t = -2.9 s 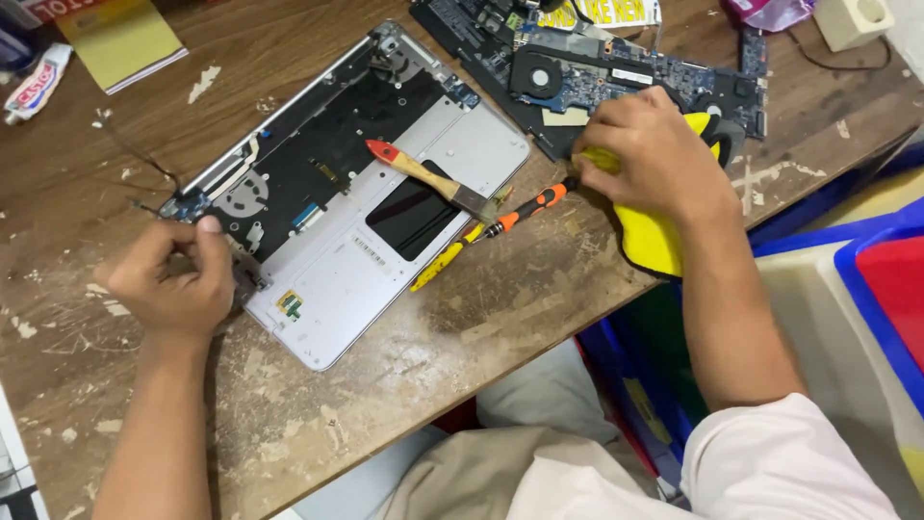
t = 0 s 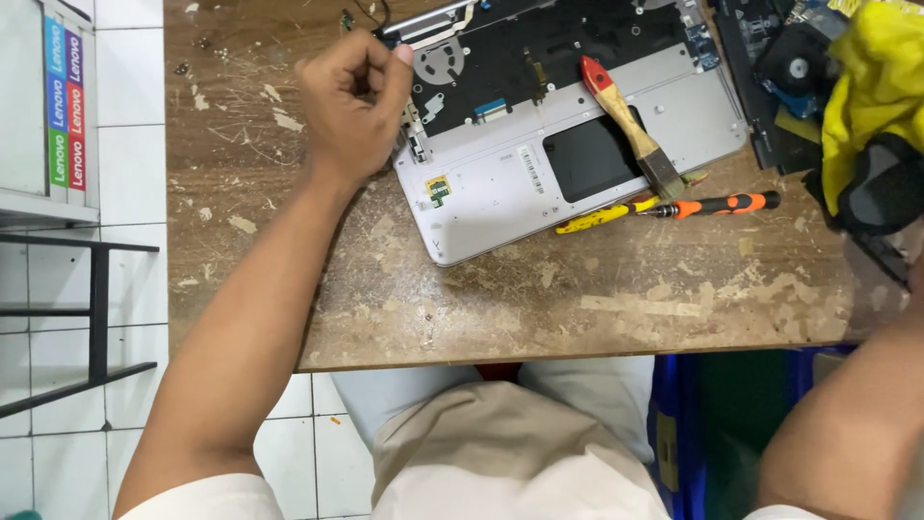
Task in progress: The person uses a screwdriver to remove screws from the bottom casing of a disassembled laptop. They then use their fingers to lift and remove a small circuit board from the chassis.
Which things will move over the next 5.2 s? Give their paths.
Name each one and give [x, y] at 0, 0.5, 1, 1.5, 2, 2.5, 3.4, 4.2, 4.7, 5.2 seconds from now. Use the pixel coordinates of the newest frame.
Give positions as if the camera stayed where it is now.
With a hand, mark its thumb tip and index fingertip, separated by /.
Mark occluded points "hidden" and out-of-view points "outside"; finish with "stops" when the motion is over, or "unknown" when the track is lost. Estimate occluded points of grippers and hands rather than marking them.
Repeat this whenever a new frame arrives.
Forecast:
orange and black screwdriver: [715, 205] hidden hidden hidden [678, 220] [644, 257] [521, 166] [520, 190] [486, 183] [490, 192]
yellow-handled tool: [599, 218] [599, 218] [599, 218] [593, 236] [581, 262] stops
small silver metal plate: hidden hidden hidden hidden hidden hidden [473, 130] [451, 170] [428, 186] [431, 182]
left hand: [405, 48]/[396, 90] [430, 73]/[419, 110] [424, 80]/[416, 88] [450, 118]/[440, 88] [446, 113]/[442, 98] [445, 110]/[448, 93] [465, 127]/[475, 101] [439, 88]/[449, 86] [436, 68]/[442, 71] [442, 158]/[450, 111]

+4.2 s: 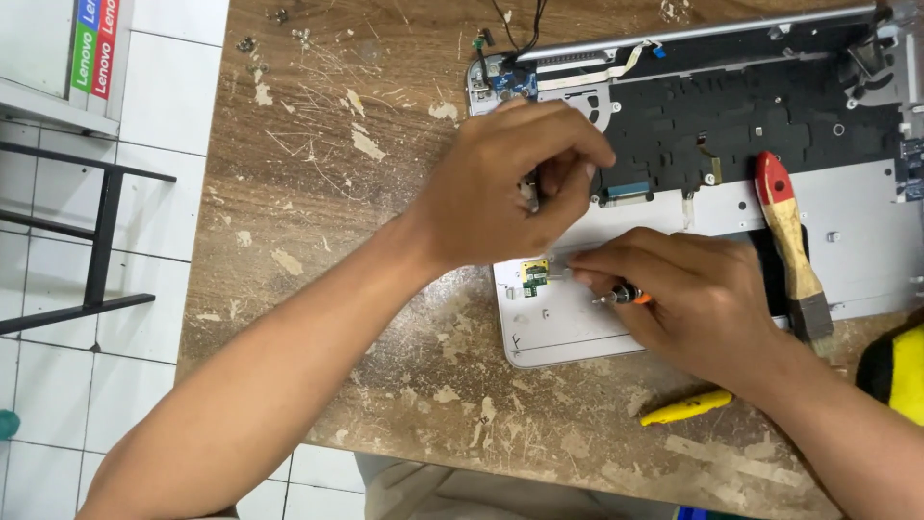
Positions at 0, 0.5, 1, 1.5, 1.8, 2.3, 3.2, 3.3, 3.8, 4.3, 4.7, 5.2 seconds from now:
orange and black screwdriver: [632, 295] [585, 271] [585, 283] [593, 279] [595, 304] [601, 314] [594, 319] [594, 319] [597, 319] [606, 314] stops
small silver metal plate: [563, 263] [527, 272] [533, 268] stops
left hand: [588, 171]/[607, 177] [590, 142]/[600, 151] [558, 250]/[587, 196] [524, 281]/[605, 199] [520, 280]/[606, 198] [519, 277]/[602, 197] [515, 275]/[603, 200] [511, 268]/[604, 200] [524, 274]/[604, 201] [528, 274]/[605, 202] [528, 268]/[604, 204] [502, 278]/[605, 205]
right hand: [594, 274]/[575, 261] [544, 272]/[537, 261] [552, 268]/[555, 260] [550, 269]/[560, 256] [558, 281]/[561, 268] [565, 278]/[553, 260] [564, 284]/[554, 265] [566, 283]/[555, 266] [566, 280]/[553, 262] [569, 272]/[551, 259] stops

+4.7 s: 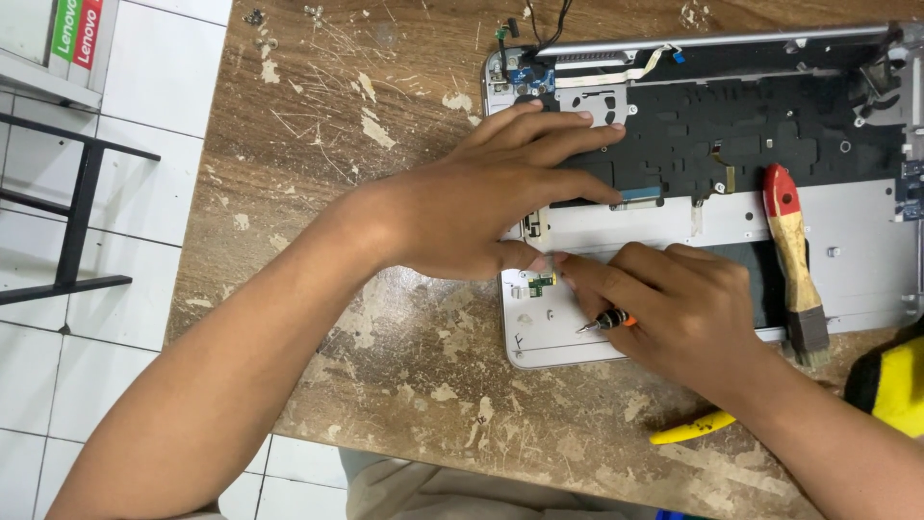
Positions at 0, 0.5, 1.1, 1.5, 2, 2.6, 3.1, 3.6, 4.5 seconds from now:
left hand: [535, 268]/[617, 206] [508, 277]/[618, 208] [512, 283]/[615, 210] [505, 294]/[542, 267] [504, 291]/[558, 281] [504, 298]/[553, 275] [507, 288]/[554, 237] [509, 290]/[549, 242] [512, 288]/[546, 242]
right hand: [588, 269]/[563, 262] [583, 271]/[564, 262] [575, 271]/[565, 261] [565, 279]/[568, 267] [570, 279]/[578, 277] [567, 280]/[575, 271] [569, 278]/[552, 247] [570, 274]/[563, 258] [569, 276]/[561, 263]

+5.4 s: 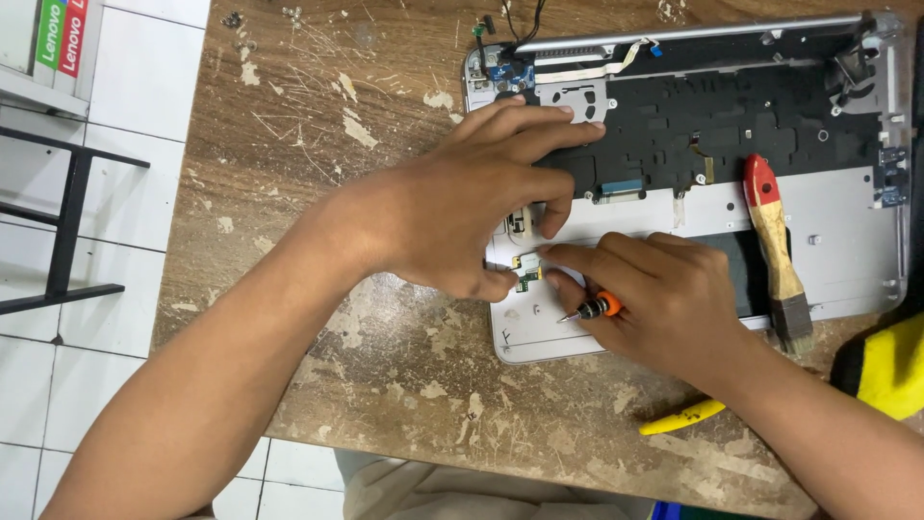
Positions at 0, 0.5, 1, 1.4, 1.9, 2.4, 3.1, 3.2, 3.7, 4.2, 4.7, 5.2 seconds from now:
left hand: [492, 292]/[527, 243] [497, 297]/[515, 258] [498, 292]/[515, 271] [497, 290]/[517, 268] [493, 291]/[493, 277] [497, 286]/[497, 282] [501, 280]/[491, 283] [506, 277]/[492, 283] [523, 260]/[535, 254] [508, 266]/[520, 263] [515, 264]/[523, 245] [531, 262]/[533, 238]
right hand: [552, 271]/[547, 253] [552, 271]/[554, 255] [553, 271]/[555, 256] [555, 269]/[555, 256] [554, 280]/[547, 255] [554, 274]/[545, 257] [562, 265]/[553, 260] [568, 261]/[553, 262] [598, 252]/[571, 260] [557, 265]/[555, 254] [586, 285]/[549, 251] [584, 276]/[531, 248]

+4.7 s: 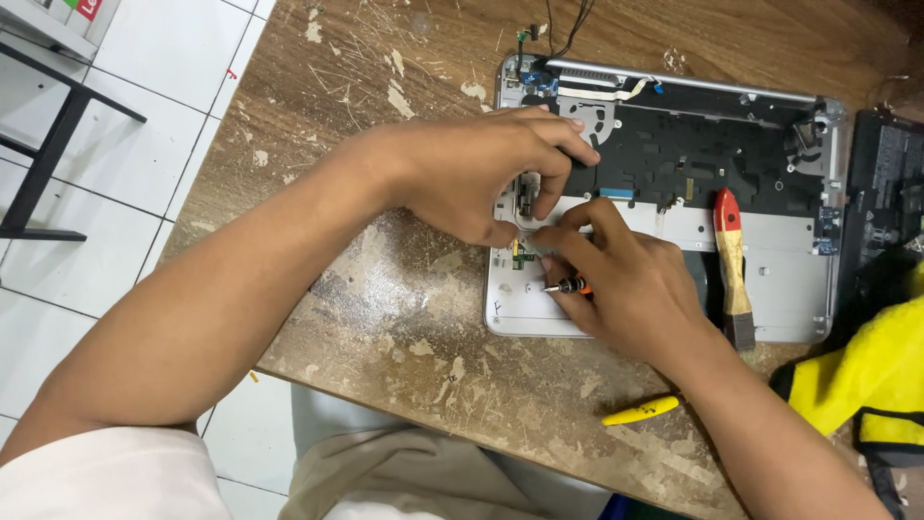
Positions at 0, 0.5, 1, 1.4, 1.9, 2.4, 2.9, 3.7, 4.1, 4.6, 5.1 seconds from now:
orange and black screwdriver: [575, 285] [580, 286] [579, 282] [644, 260] [625, 240] [587, 252] [578, 256] [577, 255] [582, 257] [575, 268] [578, 271]
small silver metal plate: [525, 240] [524, 233] [527, 235] [557, 236] [552, 243] [533, 245] [529, 246] stops
left hand: [512, 242]/[523, 223] [527, 241]/[533, 219] [513, 238]/[531, 221] [525, 233]/[531, 238] [553, 230]/[549, 247] [528, 235]/[513, 244] [522, 236]/[503, 236] [510, 252]/[506, 233] [508, 249]/[515, 238] [508, 249]/[529, 241] [504, 240]/[529, 240]
right hand: [568, 277]/[542, 238] [568, 265]/[528, 229] [562, 260]/[547, 239] [588, 243]/[595, 240] [576, 240]/[578, 248] [547, 256]/[555, 234] [546, 246]/[551, 234] [544, 250]/[553, 238] [559, 249]/[557, 238] [558, 257]/[553, 245] [561, 259]/[564, 251]

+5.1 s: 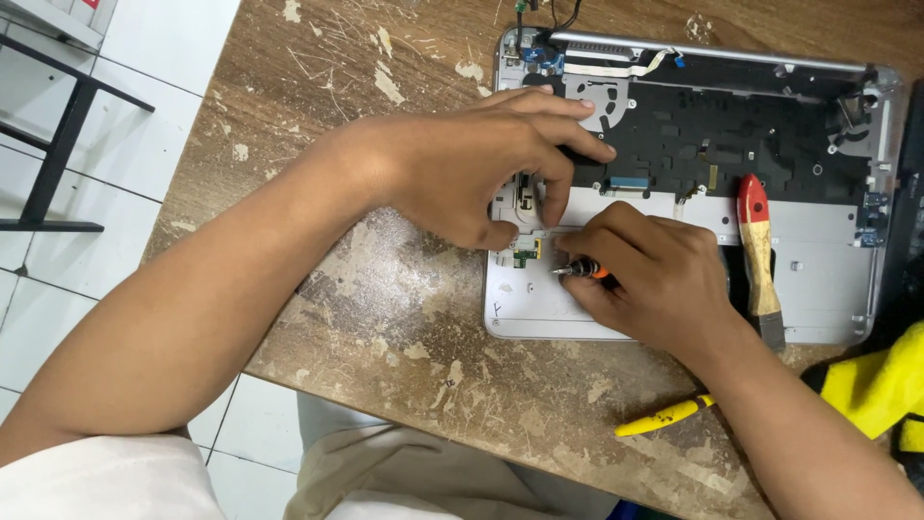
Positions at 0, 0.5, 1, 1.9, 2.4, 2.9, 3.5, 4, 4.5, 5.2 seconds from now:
orange and black screwdriver: [586, 269] [581, 272] [586, 271] [590, 271] [589, 272] [596, 269] [600, 271] [601, 274] [601, 274] [618, 257]
left hand: [504, 236]/[531, 236] [510, 239]/[531, 231] [507, 243]/[530, 232] [519, 251]/[533, 232] [516, 253]/[534, 233] [516, 251]/[555, 226] outside outside outside [556, 186]/[556, 194]
right hand: [568, 255]/[571, 247] [558, 255]/[550, 241] [565, 254]/[572, 250] [573, 255]/[556, 236] [574, 256]/[556, 240] [578, 256]/[576, 250] [582, 258]/[568, 235] [576, 274]/[562, 241] [576, 271]/[592, 276] [600, 260]/[612, 231]

